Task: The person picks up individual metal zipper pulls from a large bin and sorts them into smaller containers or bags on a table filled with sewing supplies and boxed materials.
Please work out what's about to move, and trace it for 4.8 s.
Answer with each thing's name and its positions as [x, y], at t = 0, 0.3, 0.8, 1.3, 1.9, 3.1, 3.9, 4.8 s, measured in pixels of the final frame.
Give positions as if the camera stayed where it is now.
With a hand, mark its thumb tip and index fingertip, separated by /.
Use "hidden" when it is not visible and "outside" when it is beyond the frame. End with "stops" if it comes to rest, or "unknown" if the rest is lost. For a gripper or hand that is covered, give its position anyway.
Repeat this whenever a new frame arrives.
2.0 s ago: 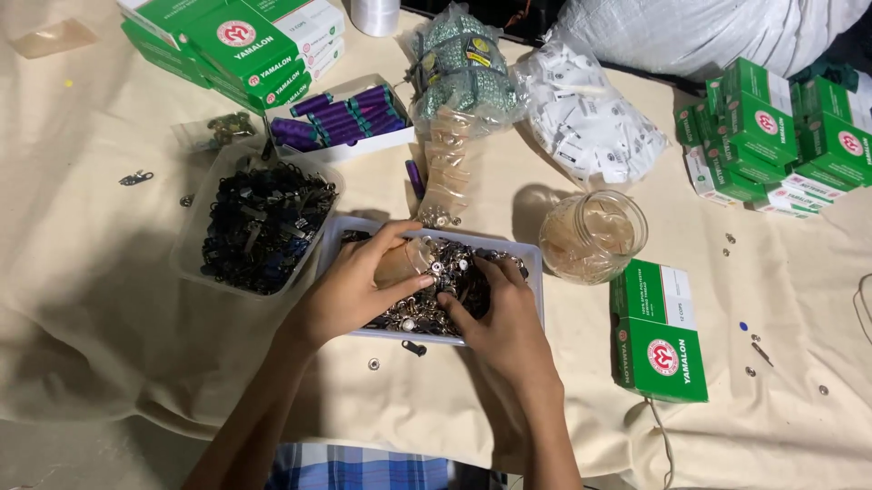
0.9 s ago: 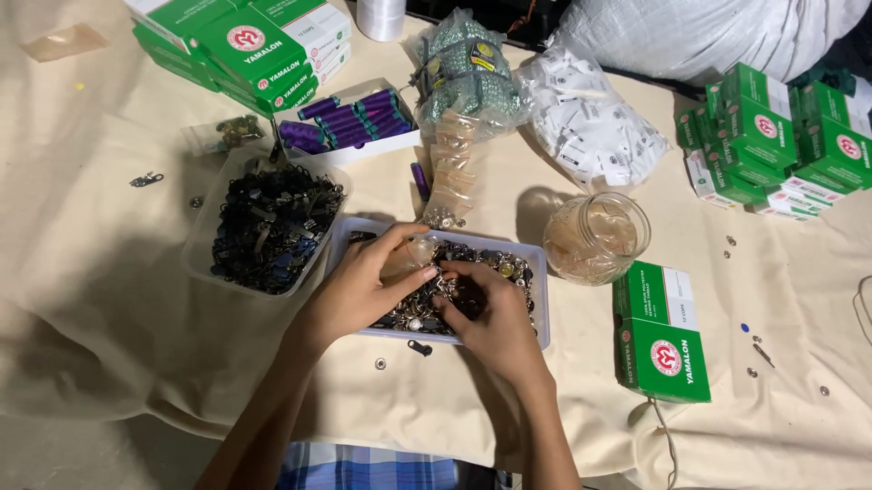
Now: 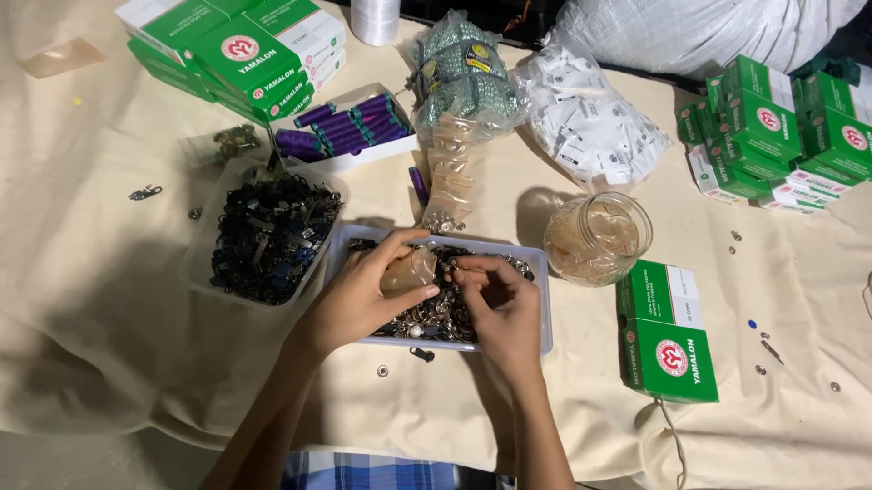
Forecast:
left hand: [422, 293]/[429, 233] [423, 296]/[428, 233] [429, 293]/[432, 251] [424, 286]/[423, 244] [423, 287]/[427, 245] [421, 269]/[426, 239] [422, 269]/[428, 246] [426, 269]/[425, 250]
right hand: [456, 276]/[457, 259] [461, 272]/[464, 259] [458, 271]/[447, 258] [447, 279]/[445, 265] [445, 275]/[441, 269] [446, 278]/[438, 265] [438, 289]/[438, 277] [436, 280]/[436, 277]

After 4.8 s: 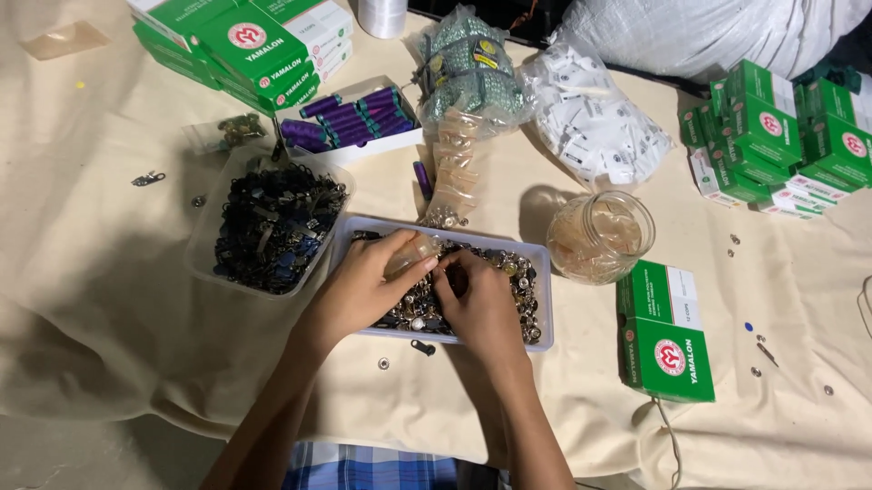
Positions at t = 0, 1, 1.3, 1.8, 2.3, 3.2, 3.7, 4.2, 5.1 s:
small clear brownish plastic pouch: [413, 255] [411, 252] [411, 251] [413, 272] [414, 271] [398, 226] [400, 227] [410, 236] [410, 254]
left hand: [430, 262]/[428, 243] [430, 261]/[427, 245] [429, 264]/[427, 244] [430, 298]/[438, 250] [430, 298]/[441, 250] [388, 222]/[408, 215] [401, 222]/[412, 213] [407, 235]/[418, 238] [425, 263]/[431, 231]
right hand: [438, 275]/[438, 272] [430, 274]/[432, 267] [440, 264]/[443, 260] [443, 273]/[448, 264] [443, 275]/[443, 258] [400, 326]/[421, 269] [449, 275]/[457, 255] [456, 306]/[483, 279] [449, 286]/[443, 265]

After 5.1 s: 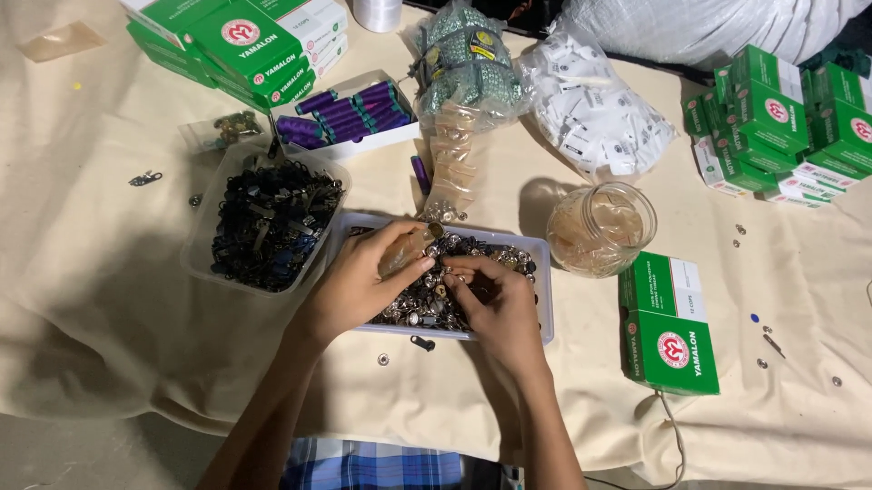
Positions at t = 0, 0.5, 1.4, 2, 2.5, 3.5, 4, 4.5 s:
small clear brownish plastic pouch: [406, 250] [409, 265] [405, 250] [411, 265] [412, 278] [410, 277] [386, 226] [405, 259]
left hand: [421, 259]/[427, 227] [428, 281]/[439, 242] [417, 251]/[428, 231] [434, 291]/[437, 240] [434, 315]/[443, 275] [434, 315]/[442, 268] [382, 229]/[402, 221] [416, 270]/[428, 249]
right hand: [446, 281]/[440, 261] [456, 277]/[466, 271] [436, 260]/[431, 238] [442, 272]/[457, 257] [429, 285]/[440, 272] [429, 282]/[439, 268] [470, 257]/[468, 237] [437, 272]/[440, 259]

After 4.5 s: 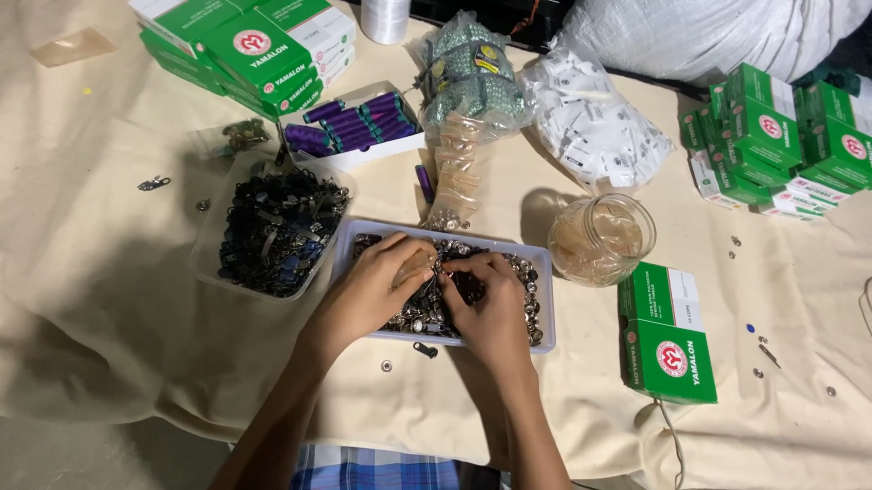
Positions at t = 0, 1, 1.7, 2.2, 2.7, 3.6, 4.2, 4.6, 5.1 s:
left hand: [422, 276]/[434, 256] [435, 295]/[449, 273] [426, 280]/[437, 258] [430, 284]/[440, 263] [429, 270]/[441, 253] [423, 261]/[433, 257] [432, 289]/[443, 272] [431, 292]/[440, 278] [431, 295]/[439, 287]
right hand: [442, 278]/[445, 266] [448, 278]/[445, 263] [452, 284]/[452, 268] [454, 273]/[452, 268] [481, 261]/[471, 255] [438, 310]/[467, 272] [450, 291]/[451, 272] [453, 294]/[450, 280] [451, 293]/[445, 283]

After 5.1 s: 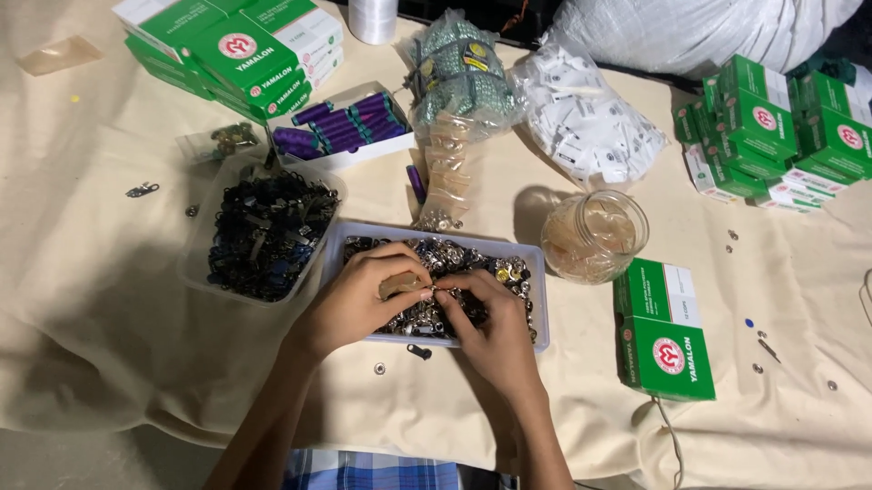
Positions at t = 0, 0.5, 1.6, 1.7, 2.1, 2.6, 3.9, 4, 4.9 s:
left hand: [422, 299]/[429, 290] [420, 293]/[424, 286] [420, 295]/[432, 291] [421, 295]/[432, 289] [432, 297]/[439, 272] [423, 319]/[433, 291] [416, 291]/[427, 282] [413, 286]/[424, 278] [418, 301]/[425, 281]
right hand: [441, 296]/[435, 286] [457, 305]/[446, 278] [436, 299]/[436, 283] [439, 297]/[435, 283] [443, 291]/[442, 279] [432, 305]/[431, 296] [433, 306]/[433, 277] [442, 298]/[436, 275] [448, 296]/[441, 277]

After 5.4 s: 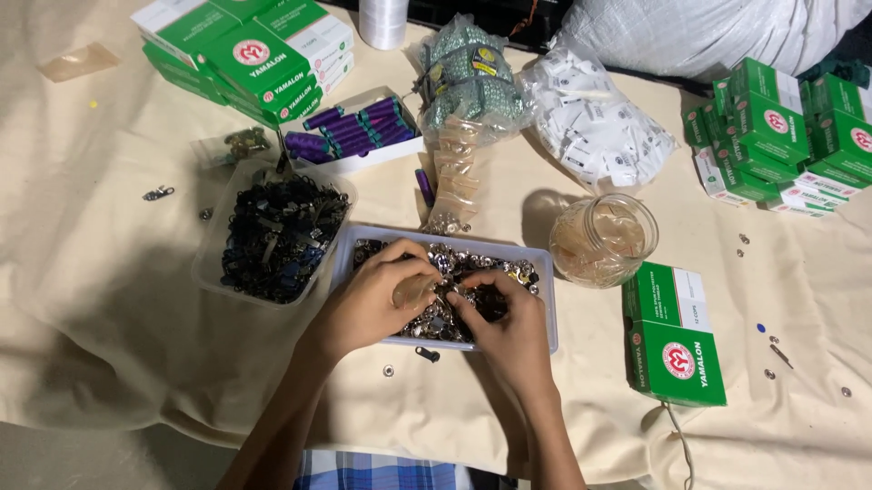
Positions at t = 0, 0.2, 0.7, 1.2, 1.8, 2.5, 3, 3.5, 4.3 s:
small clear brownish plastic pouch: [414, 290] [416, 293] [416, 292] [416, 287] [413, 289] [408, 271] [412, 281] stops
left hand: [429, 297]/[432, 288] [430, 302]/[441, 282] [431, 303]/[425, 299] [437, 297]/[439, 285] [434, 307]/[425, 298] [425, 274]/[420, 267] [427, 288]/[434, 276] [430, 292]/[434, 283] [427, 290]/[421, 293]
right hand: [453, 296]/[462, 280] [476, 275]/[471, 268] [453, 296]/[443, 276] [469, 278]/[464, 265] [423, 304]/[433, 260] [429, 310]/[453, 263] [443, 305]/[459, 260] [465, 290]/[457, 262] [447, 294]/[444, 282]

